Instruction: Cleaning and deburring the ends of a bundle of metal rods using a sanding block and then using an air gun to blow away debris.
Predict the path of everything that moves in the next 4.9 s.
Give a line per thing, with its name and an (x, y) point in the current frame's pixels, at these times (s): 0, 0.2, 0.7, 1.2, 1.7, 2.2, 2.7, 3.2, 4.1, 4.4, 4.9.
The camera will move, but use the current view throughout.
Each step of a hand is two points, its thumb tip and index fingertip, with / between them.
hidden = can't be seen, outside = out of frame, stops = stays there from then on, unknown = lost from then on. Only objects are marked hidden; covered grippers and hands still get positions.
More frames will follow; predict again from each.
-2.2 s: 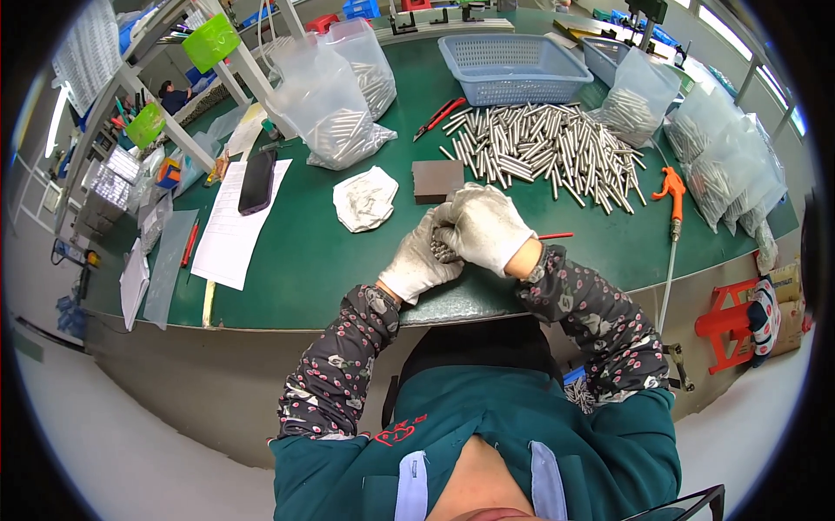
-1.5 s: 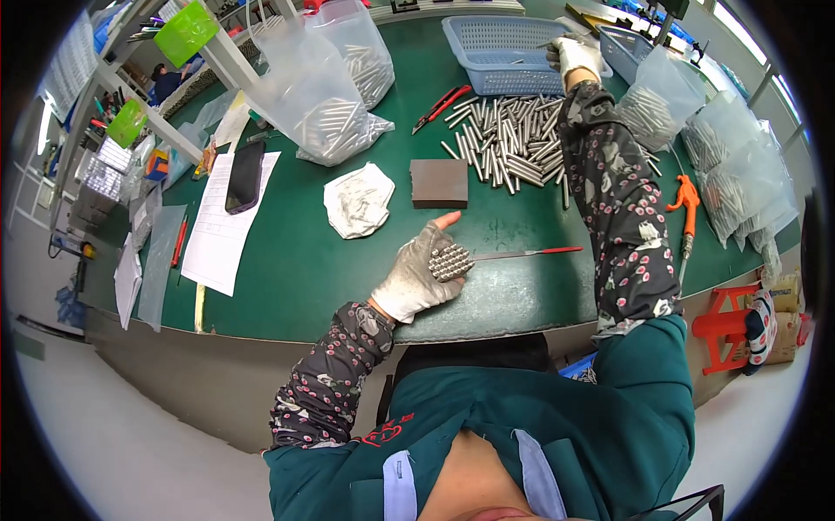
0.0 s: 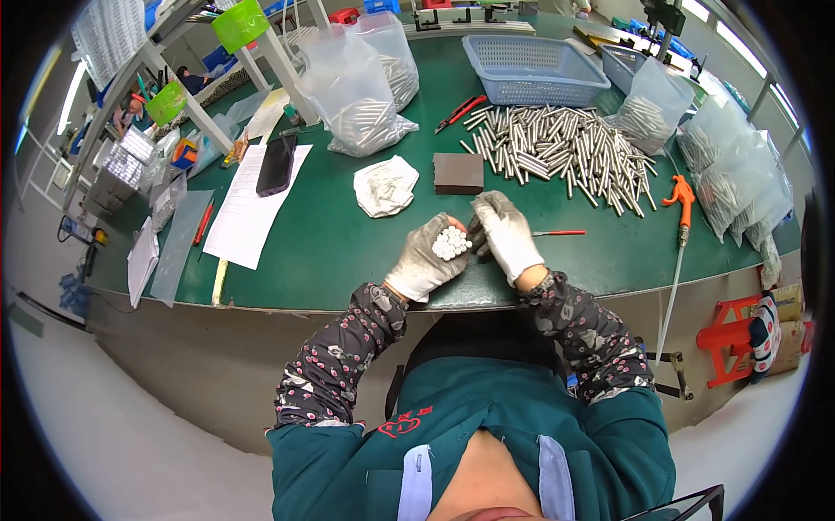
bundle of metal rods: (450, 244) (460, 251) (457, 242) (458, 240) (455, 238) (437, 220) (440, 220) (438, 220) (444, 220) (444, 223) (442, 227)
red-handled needle file: (538, 234) (538, 234) (538, 234) (538, 234) (538, 234) (522, 236) (511, 200) (472, 209) (493, 194) (485, 188) (454, 205)
left hand: (468, 263)/(463, 234) (476, 262)/(472, 237) (477, 255)/(464, 214) (475, 256)/(458, 207) (474, 257)/(460, 222) (458, 239)/(445, 208) (458, 242)/(445, 213) (458, 244)/(446, 214) (461, 245)/(453, 215) stops
right hand: (476, 203)/(471, 208) (474, 204)/(453, 221) (463, 204)/(439, 207) (461, 206)/(440, 208) (474, 193)/(443, 206) (525, 230)/(529, 221) (511, 207)/(508, 196) (473, 211)/(474, 205) (489, 198)/(489, 198) (478, 188)/(486, 187) (452, 203)/(459, 198)

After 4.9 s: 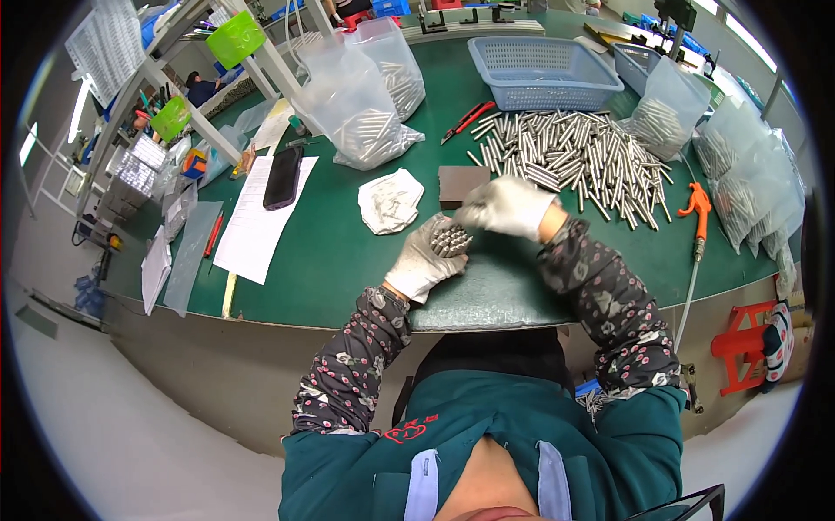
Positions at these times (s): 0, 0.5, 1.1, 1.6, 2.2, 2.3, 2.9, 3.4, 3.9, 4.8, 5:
bundle of metal rods: (450, 241) (452, 237) (473, 233) (447, 233) (457, 238) (459, 239) (444, 235) (444, 238) (442, 237) (459, 244) (459, 247)
brown sanding block: (462, 185) (462, 185) (460, 188) (452, 220) (452, 230) (509, 178) (471, 232) (474, 233) (474, 237) (494, 190) (512, 197)
red-handled needle file: (459, 223) (492, 205) (516, 218) (545, 235) stops
left hand: (469, 265)/(462, 232) (472, 263)/(463, 228) (486, 254)/(484, 219) (470, 252)/(460, 213) (471, 268)/(465, 222) (473, 266)/(463, 219) (469, 255)/(457, 220) (470, 258)/(456, 227) (469, 258)/(461, 228) (474, 263)/(468, 222) (470, 265)/(463, 235)
right hand: (460, 218)/(468, 211) (490, 206)/(501, 206) (472, 203)/(455, 156) (457, 253)/(452, 189) (452, 252)/(450, 205) (495, 196)/(506, 162) (463, 260)/(463, 208) (469, 242)/(477, 204) (456, 264)/(463, 222) (462, 233)/(466, 187) (495, 220)/(504, 183)

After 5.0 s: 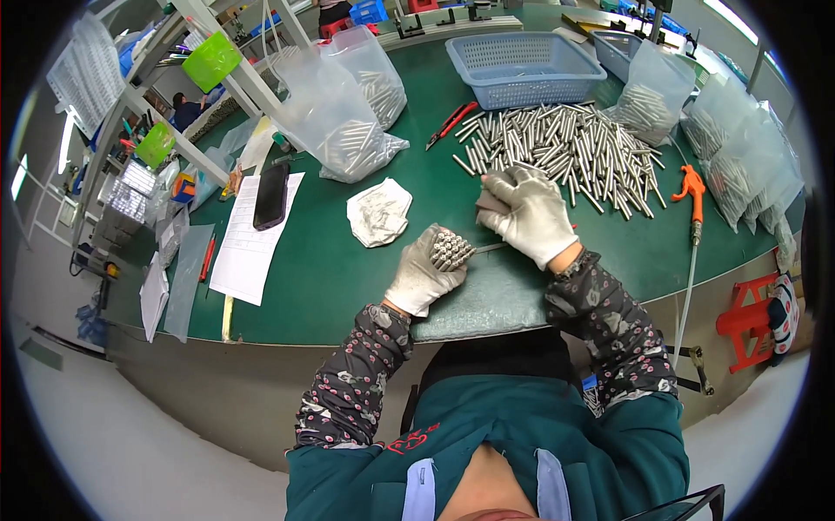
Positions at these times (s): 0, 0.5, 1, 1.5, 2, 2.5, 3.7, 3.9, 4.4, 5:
bundle of metal rods: (450, 251) (443, 247) (428, 246) (429, 251) (424, 252) (430, 246) (422, 242) (430, 242) (435, 242) (441, 242)
brown sanding block: (497, 198) (498, 217) (498, 217) (498, 217) (498, 217) (498, 217) (438, 242) (446, 234) (432, 234) (490, 174)
left hand: (463, 268)/(454, 239) (463, 267)/(444, 237) (460, 266)/(438, 232) (447, 276)/(430, 236) (445, 264)/(423, 222) (451, 264)/(424, 202) (451, 253)/(423, 194) (456, 257)/(426, 197) (455, 247)/(407, 183) (458, 265)/(419, 195)
right hand: (484, 221)/(490, 182) (464, 249)/(449, 233) (445, 242)/(436, 226) (447, 253)/(441, 233) (439, 257)/(433, 235) (451, 250)/(442, 235) (442, 264)/(438, 238) (452, 246)/(450, 226) (438, 238)/(440, 216) (484, 192)/(491, 170)

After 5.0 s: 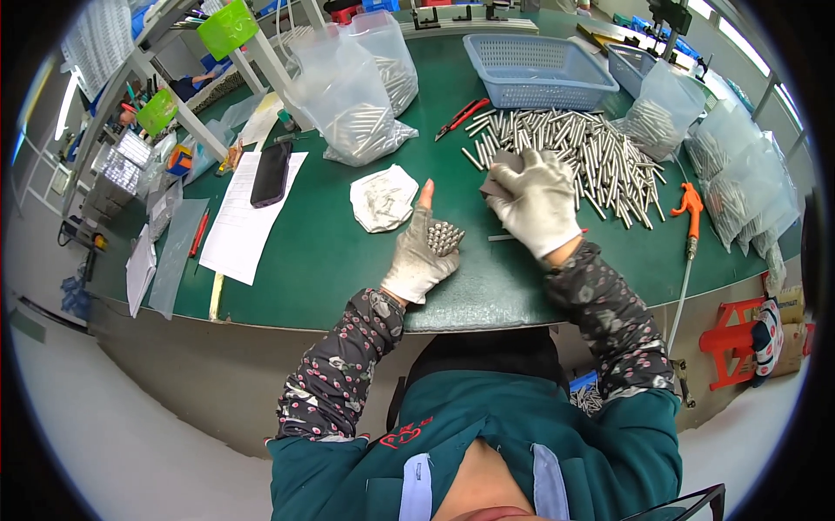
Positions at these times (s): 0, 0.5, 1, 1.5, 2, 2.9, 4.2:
brown sanding block: (504, 175) (516, 186) (523, 193) (490, 213) (491, 203) (526, 210) (526, 210)
red-handled needle file: (509, 237) (509, 237) (509, 237) (509, 237) (509, 237) (509, 237) (482, 245)
left hand: (459, 262)/(425, 189) (455, 261)/(429, 189) (452, 258)/(433, 187) (454, 257)/(430, 186) (449, 255)/(438, 192) (450, 259)/(438, 192) (452, 260)/(447, 231)
right hand: (494, 192)/(503, 171) (501, 198)/(514, 184) (509, 204)/(519, 188) (475, 241)/(479, 204) (476, 220)/(483, 198) (456, 229)/(462, 231) (509, 288)/(485, 249)

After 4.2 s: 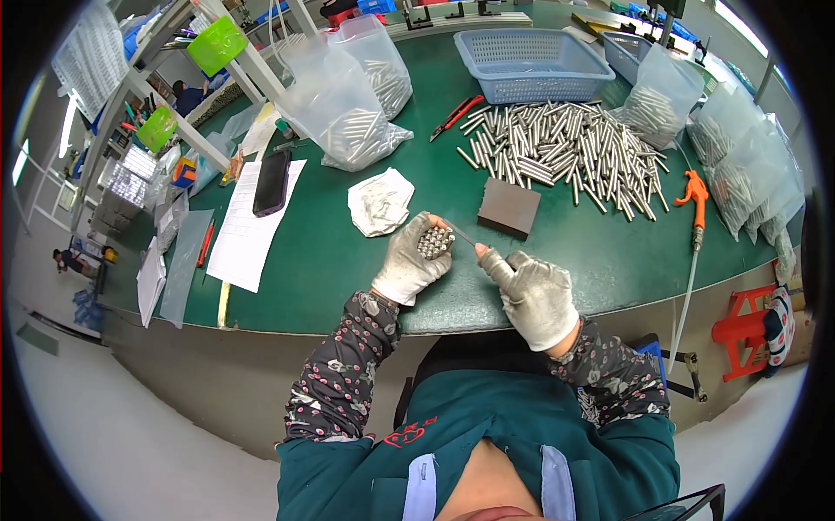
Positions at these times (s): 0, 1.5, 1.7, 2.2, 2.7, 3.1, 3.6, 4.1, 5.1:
brown sanding block: (509, 208) (499, 207) (499, 199) (467, 213) (490, 212) (509, 211) (509, 211) (501, 210) (479, 188)
red-handled needle file: (475, 244) (507, 273) stops
left hand: (451, 259)/(445, 229) (450, 254)/(442, 221) (449, 254)/(438, 217) (451, 259)/(439, 202) (448, 259)/(433, 197) (462, 269)/(408, 188) (450, 272)/(431, 213) (444, 266)/(433, 214) (447, 270)/(417, 195)
right hand: (509, 285)/(481, 246) (496, 233)/(505, 182) (494, 228)/(491, 188) (463, 227)/(464, 208) (481, 246)/(481, 202) (436, 260)/(431, 226) (433, 260)/(433, 229) (505, 234)/(508, 191) (481, 211)/(481, 179)

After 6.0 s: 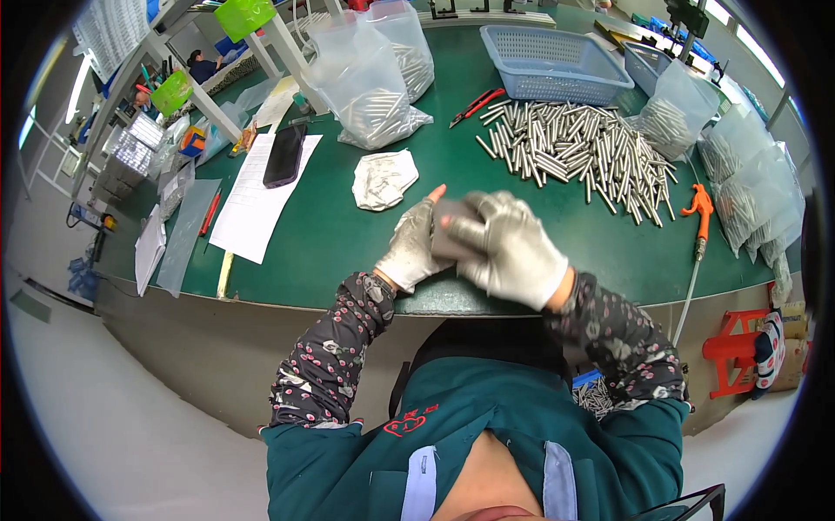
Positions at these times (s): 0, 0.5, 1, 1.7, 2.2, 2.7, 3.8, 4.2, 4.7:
bundle of metal rods: hidden hidden hidden (437, 227) (454, 232) (449, 229) (440, 226) (444, 226) (448, 225)
brown sanding block: (455, 231) (448, 227) (451, 217) (461, 221) (507, 202) (518, 198) (499, 208) (503, 204) (484, 190)
left hand: (452, 249)/(439, 184) (454, 252)/(442, 191) (460, 255)/(447, 194) (458, 253)/(452, 198) (453, 252)/(454, 201) (454, 253)/(448, 220) (453, 247)/(447, 209) stops
right hand: (466, 261)/(454, 226) (459, 249)/(448, 226) (463, 233)/(460, 214) (467, 237)/(468, 224) (499, 226)/(507, 194) (463, 238)/(466, 216) (493, 210)/(499, 176) (500, 227)/(505, 190) (472, 214)/(476, 201)

